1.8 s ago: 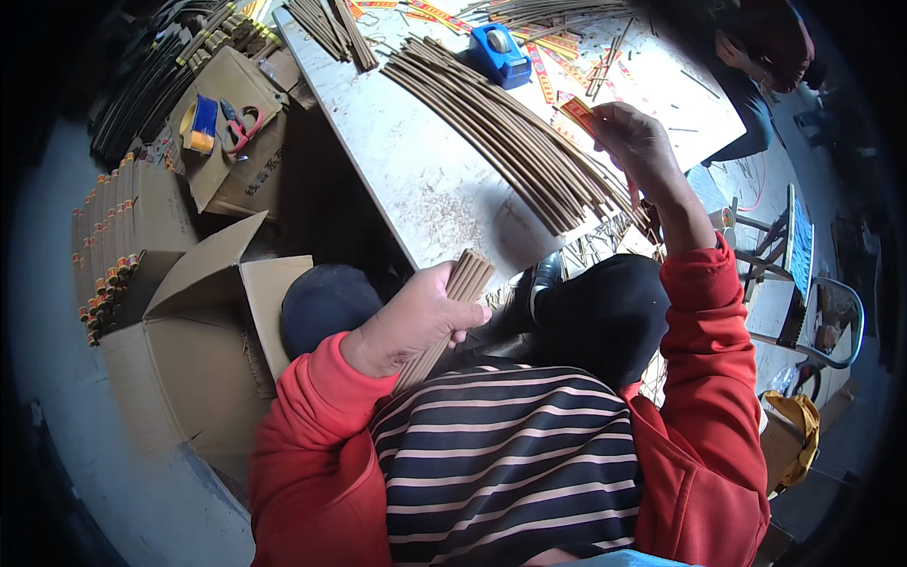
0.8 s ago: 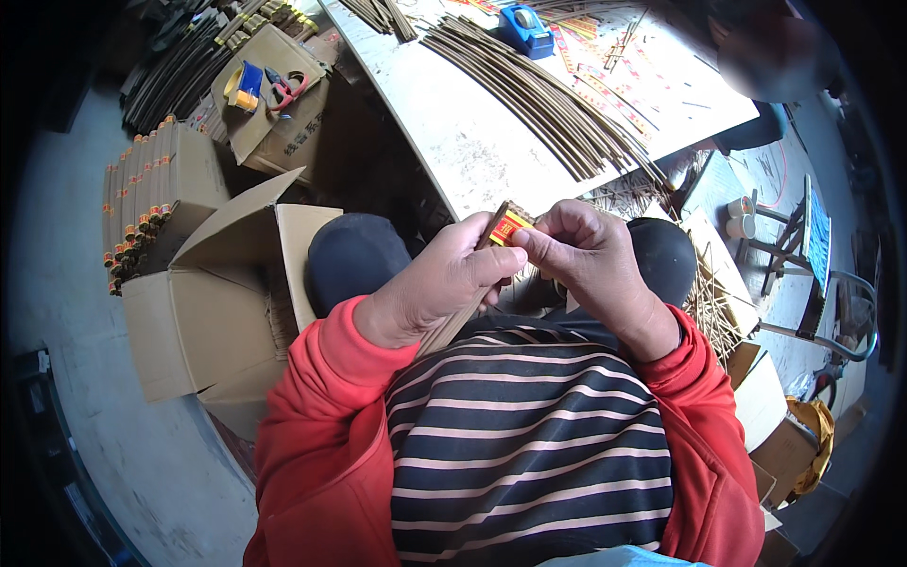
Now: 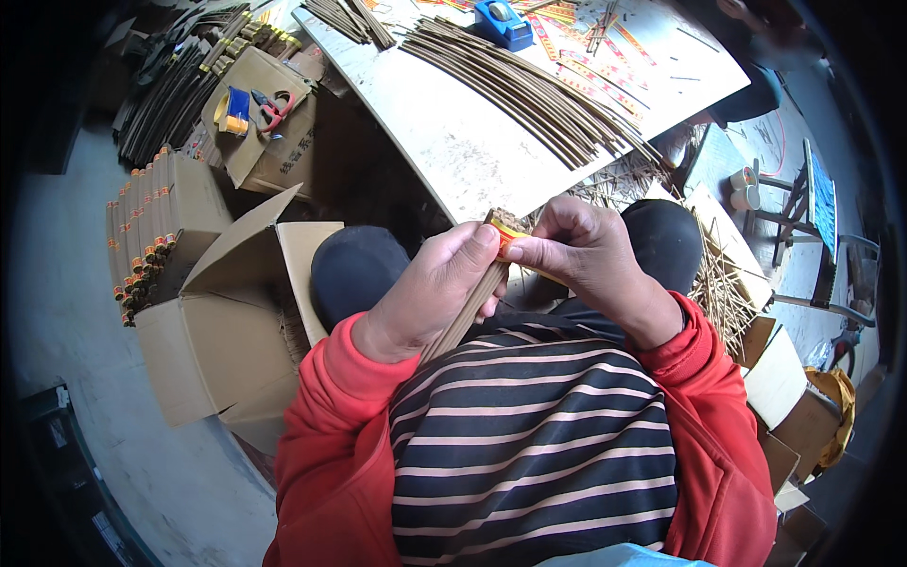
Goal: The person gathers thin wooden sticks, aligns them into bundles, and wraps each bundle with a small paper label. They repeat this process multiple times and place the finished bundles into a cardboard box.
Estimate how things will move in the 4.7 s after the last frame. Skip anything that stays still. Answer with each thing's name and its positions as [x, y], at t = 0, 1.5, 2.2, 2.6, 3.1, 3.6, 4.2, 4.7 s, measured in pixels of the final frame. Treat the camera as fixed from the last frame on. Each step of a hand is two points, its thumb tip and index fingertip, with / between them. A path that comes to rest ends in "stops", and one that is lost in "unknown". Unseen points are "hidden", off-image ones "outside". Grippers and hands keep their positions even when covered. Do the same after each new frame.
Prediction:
bundle of thin brown sticks: [461, 318] [473, 321] [525, 298] [530, 307] [531, 313] [523, 326] [514, 318] [498, 318]
red and yellow paper label: [506, 238] [509, 248] [562, 265] [562, 262] [549, 254] [566, 275] [563, 290] [547, 278]
left hand: [486, 220]/[509, 257] [493, 231]/[517, 233] [547, 265]/[514, 195] [557, 262]/[514, 202] [570, 268]/[554, 225] [557, 281]/[545, 221] [534, 238]/[568, 247] [524, 242]/[558, 264]
right hand: [510, 251]/[539, 252] [520, 255]/[547, 209] [566, 285]/[540, 270] [573, 293]/[542, 262] [571, 270]/[550, 256] [570, 290]/[551, 268] [581, 291]/[556, 274] [570, 291]/[540, 270]

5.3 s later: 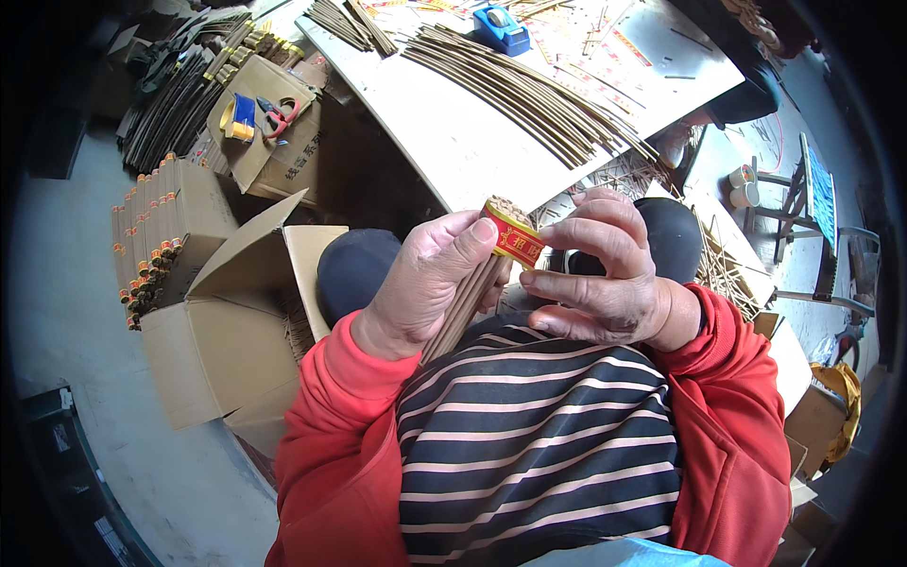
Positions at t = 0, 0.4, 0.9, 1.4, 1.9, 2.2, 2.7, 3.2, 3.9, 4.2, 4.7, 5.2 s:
bundle of thin brown sticks: [462, 306] [476, 310] [472, 309] [476, 301] [479, 302] [487, 305] [460, 278] [303, 89] [319, 112] [326, 110] [327, 130] [398, 308]
red and yellow paper label: [513, 238] [511, 232] [506, 238] [511, 235] [520, 227] [531, 244] [512, 188] [269, 57] [298, 79] [305, 77] [308, 67] [452, 123]
left hand: [487, 217]/[519, 234] [502, 225]/[511, 214] [490, 223]/[513, 221] [486, 214]/[519, 220] [523, 228]/[533, 234] [529, 244]/[546, 255] [512, 181]/[520, 197] [247, 66]/[276, 45] [282, 85]/[311, 80] [285, 82]/[321, 73] [305, 65]/[337, 64] [500, 144]/[488, 146]
right hand: [540, 301]/[539, 264] [521, 238]/[524, 252] [524, 241]/[524, 246] [520, 249]/[514, 209] [526, 251]/[523, 210] [539, 276]/[516, 217] [535, 207]/[511, 159] [517, 25]/[522, 27] [532, 39]/[532, 44] [532, 46]/[533, 52] [512, 1]/[515, 12] [514, 154]/[505, 145]

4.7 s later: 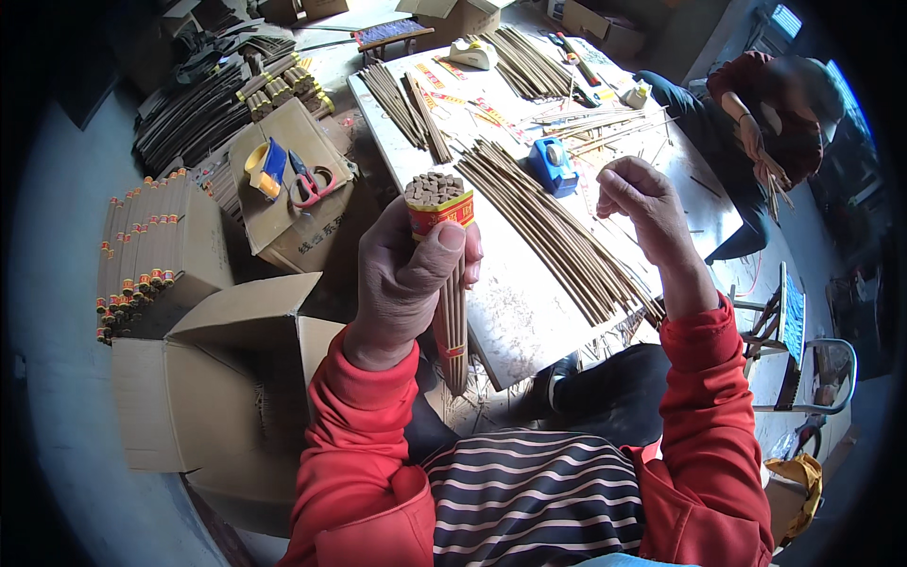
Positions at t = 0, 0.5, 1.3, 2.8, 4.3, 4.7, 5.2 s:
bundle of thin brown sticks: [452, 305] [513, 491] [547, 502] [585, 487] [541, 329] [579, 319] [778, 442]
red and yellow paper label: [442, 215] [607, 375] [622, 381] [742, 322] [435, 89] [468, 55] [713, 479]
left hand: [451, 223]/[465, 220] [637, 402]/[604, 374] [639, 413]/[627, 384] [804, 369]/[718, 279] [487, 94]/[470, 119] [538, 62]/[520, 92] [605, 270]/[601, 263]
right hand: [605, 176]/[599, 183] [641, 409]/[628, 390] [644, 394]/[650, 361] [674, 385]/[603, 278] [536, 412]/[539, 401] [580, 398]/[569, 377] [754, 465]/[758, 456]

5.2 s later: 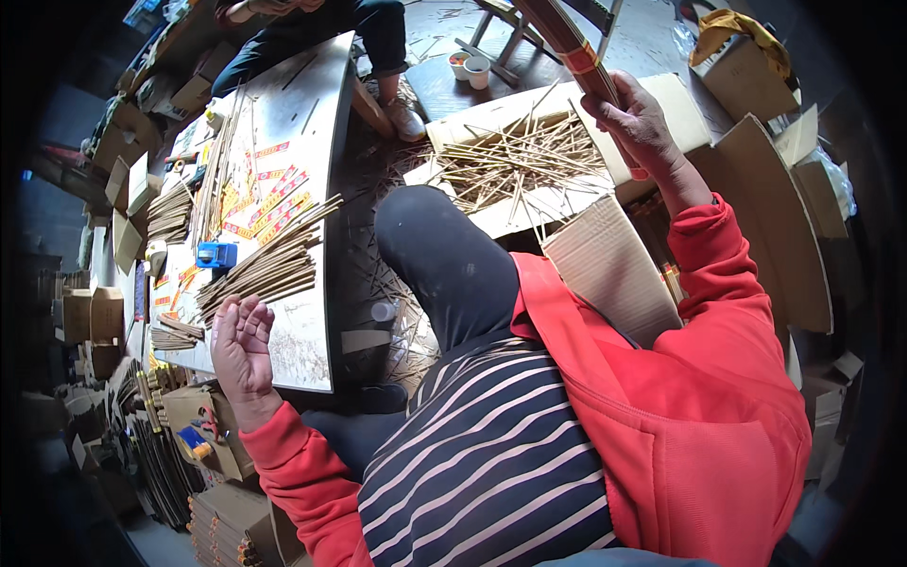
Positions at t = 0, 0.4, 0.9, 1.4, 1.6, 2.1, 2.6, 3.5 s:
bundle of thin brown sticks: [578, 57] [700, 241] [682, 263] [682, 269] [682, 267] [683, 258] [683, 258] hidden
red and yellow paper label: [560, 191] [692, 156] [651, 202] [654, 207] [653, 202] hidden hidden hidden
left hand: [227, 304]/[233, 296] [249, 277]/[253, 272] [245, 285]/[249, 281] [213, 328]/[216, 323] [204, 354]/[208, 350] [207, 381]/[212, 379] [191, 322]/[198, 322] [265, 493]/[265, 491]
right hand: [587, 109]/[588, 95] [688, 257]/[703, 251] [681, 283]/[691, 274] [694, 280]/[699, 280] [685, 279]/[691, 280] [676, 284]/[686, 276] [633, 318]/[639, 307] [654, 201]/[655, 207]

